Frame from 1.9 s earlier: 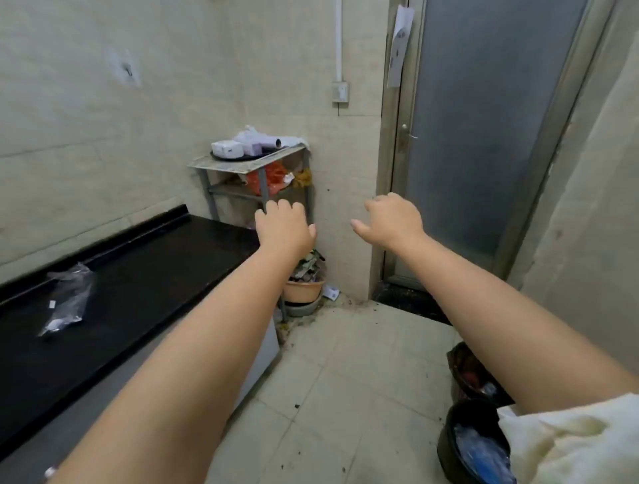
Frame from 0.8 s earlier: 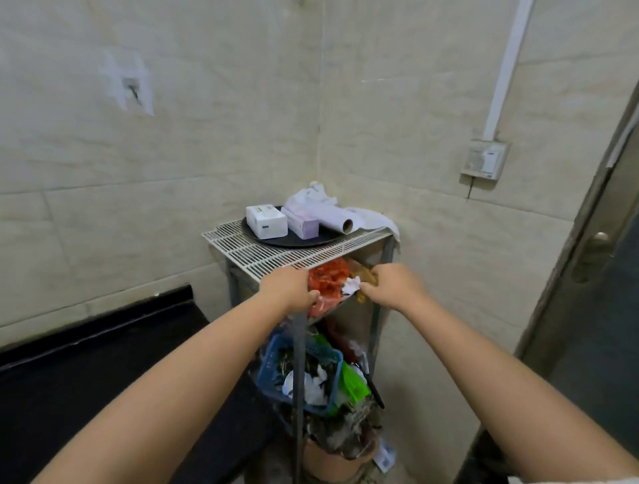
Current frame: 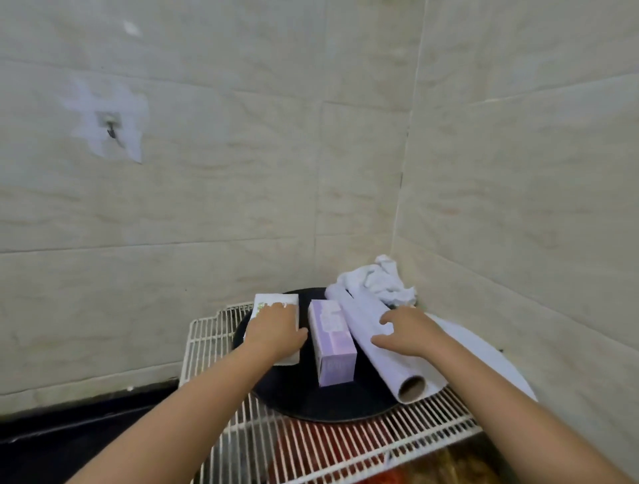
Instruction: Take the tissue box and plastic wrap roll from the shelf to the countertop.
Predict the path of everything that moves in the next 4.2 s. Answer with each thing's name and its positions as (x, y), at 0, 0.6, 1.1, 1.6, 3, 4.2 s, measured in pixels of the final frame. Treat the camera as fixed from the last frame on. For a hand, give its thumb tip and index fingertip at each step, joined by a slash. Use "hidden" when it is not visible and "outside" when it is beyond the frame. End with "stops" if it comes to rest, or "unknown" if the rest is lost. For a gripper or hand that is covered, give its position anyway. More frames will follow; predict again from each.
full white tissue pack: (276, 319) (279, 332) (278, 330) (272, 344) hidden outside
thick plastic wrap roll: (374, 341) (374, 343) (373, 340) (370, 318) hidden outside
white printed paper sleeve: (397, 346) (381, 350) (377, 343) (374, 321) hidden outside
left hand: (303, 326)/(291, 312) (293, 327)/(280, 307) (295, 330)/(279, 298) (289, 354)/(260, 308) unknown
right hand: (369, 335)/(377, 314) (353, 361)/(373, 308) (365, 352)/(374, 340) (357, 326)/(373, 316) unknown

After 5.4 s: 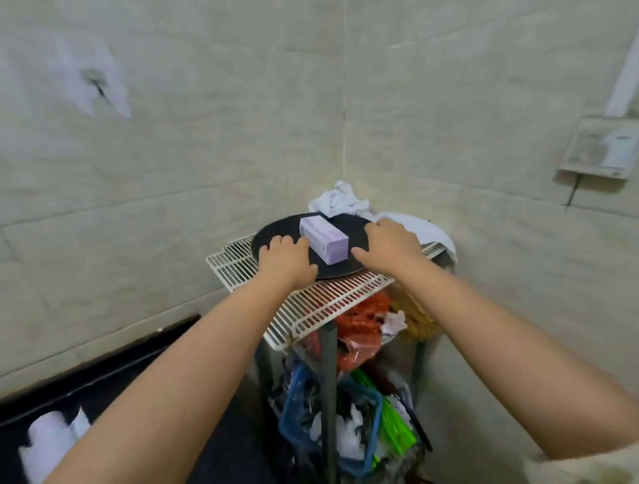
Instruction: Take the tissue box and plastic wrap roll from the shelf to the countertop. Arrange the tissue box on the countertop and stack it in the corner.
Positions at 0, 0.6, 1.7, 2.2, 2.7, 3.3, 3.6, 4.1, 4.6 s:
purple packaging box: (323, 239) (320, 236) outside outside outside stops
left hand: (315, 265)/(300, 240) (293, 242)/(280, 234) outside outside outside outside outside unknown
right hand: (354, 247)/(368, 235) (315, 246)/(326, 227) outside outside outside outside outside unknown

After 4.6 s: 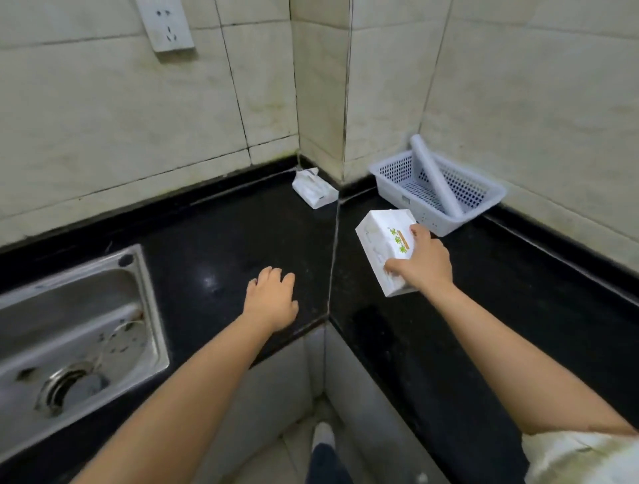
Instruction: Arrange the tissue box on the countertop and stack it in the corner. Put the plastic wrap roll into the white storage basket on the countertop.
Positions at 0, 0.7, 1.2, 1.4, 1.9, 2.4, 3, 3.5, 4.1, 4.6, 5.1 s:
full white tissue pack: (390, 250) (360, 212) (321, 207) (310, 195) (313, 188) stops
opened, crumpled white tissue pack: (315, 189) (314, 184) (280, 188) (271, 189) (288, 201) (287, 192) (287, 197) stops
left hand: (297, 299)/(289, 272) (323, 198)/(315, 195) (273, 193)/(271, 199) (265, 199)/(265, 203) (285, 215)/(289, 216) (295, 206)/(290, 200) (465, 321)/(474, 292) outside outside outside outside
right hand: (382, 264)/(409, 228) (353, 215)/(372, 193) (315, 201)/(326, 183) (303, 191)/(314, 173) (303, 181)/(307, 174) (322, 188)/(327, 177) (513, 341)/(561, 315) unknown

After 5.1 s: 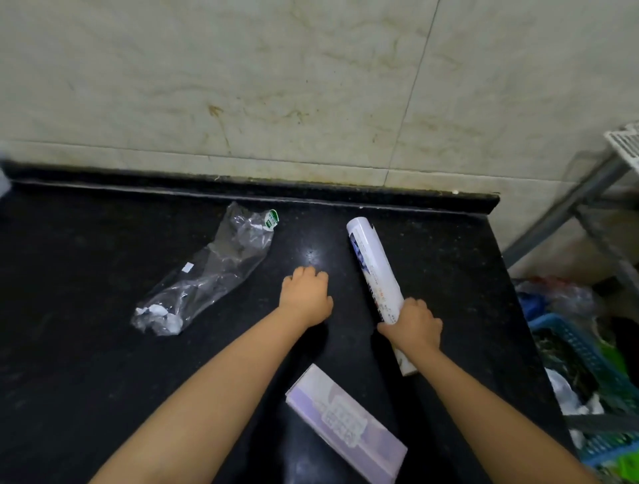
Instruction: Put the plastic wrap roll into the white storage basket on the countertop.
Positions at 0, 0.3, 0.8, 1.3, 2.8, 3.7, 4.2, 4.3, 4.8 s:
thick plastic wrap roll: (382, 289) (301, 268) outside outside outside outside outside outside outside
white printed paper sleeve: (382, 292) (304, 271) outside outside outside stops
left hand: (328, 294)/(319, 276) (268, 299)/(261, 269) outside outside outside outside outside outside outside
right hand: (379, 326)/(403, 309) (317, 315)/(334, 289) (13, 446)/(38, 395) outside outside outside outside outside outside

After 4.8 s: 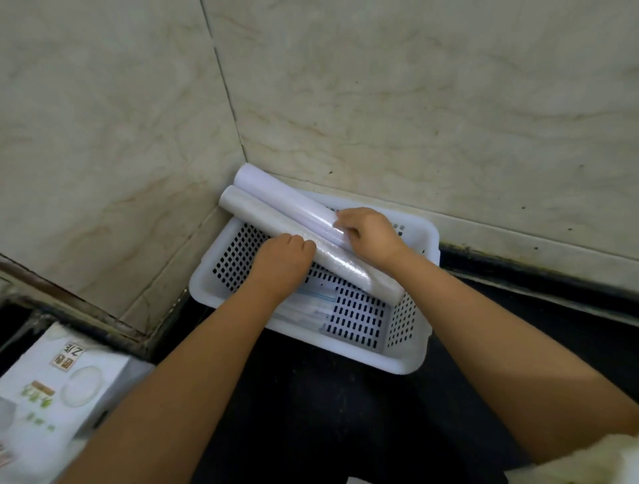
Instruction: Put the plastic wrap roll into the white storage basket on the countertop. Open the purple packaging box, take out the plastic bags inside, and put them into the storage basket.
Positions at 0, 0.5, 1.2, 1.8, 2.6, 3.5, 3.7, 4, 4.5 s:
thick plastic wrap roll: (315, 217) (334, 226) stops
left hand: (283, 282)/(293, 271) (314, 257)/(323, 242) (417, 437)/(395, 397) unknown
right hand: (351, 227)/(335, 223) (417, 276)/(412, 246) (567, 438)/(540, 383) unknown

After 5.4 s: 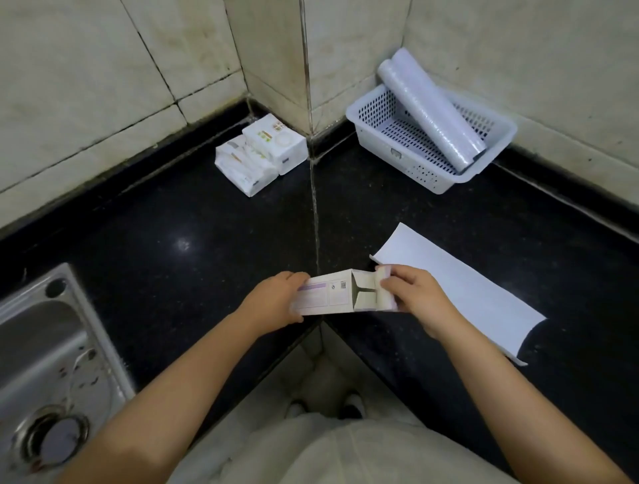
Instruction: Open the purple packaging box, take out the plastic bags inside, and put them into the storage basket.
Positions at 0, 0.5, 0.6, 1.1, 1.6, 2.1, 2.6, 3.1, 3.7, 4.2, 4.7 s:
purple packaging box: (332, 293) (323, 294) (322, 294) (321, 299) (320, 306) (319, 308) (328, 303) (308, 270) (305, 270) (305, 270) hidden
bundle of clear zip plastic bags: hidden hidden hidden (346, 308) (353, 310) (357, 317) (367, 305) (408, 287) (395, 238) (438, 207) (465, 137)
left hand: (303, 315)/(310, 271) (300, 318)/(307, 278) (299, 319)/(305, 278) (295, 322)/(302, 279) (296, 324)/(307, 280) (294, 325)/(308, 283) (300, 322)/(313, 281) (271, 270)/(283, 246) (362, 260)/(385, 246) (391, 195)/(393, 191) (435, 119)/(435, 113)
right hand: (378, 281)/(367, 273) (364, 307)/(358, 276) (363, 313)/(358, 293) (358, 308)/(346, 292) (357, 306)/(352, 277) (334, 333)/(352, 315) (360, 311)/(370, 316) (437, 293)/(454, 320) (437, 229)/(427, 222) (446, 241)/(442, 218) (487, 164)/(491, 159)

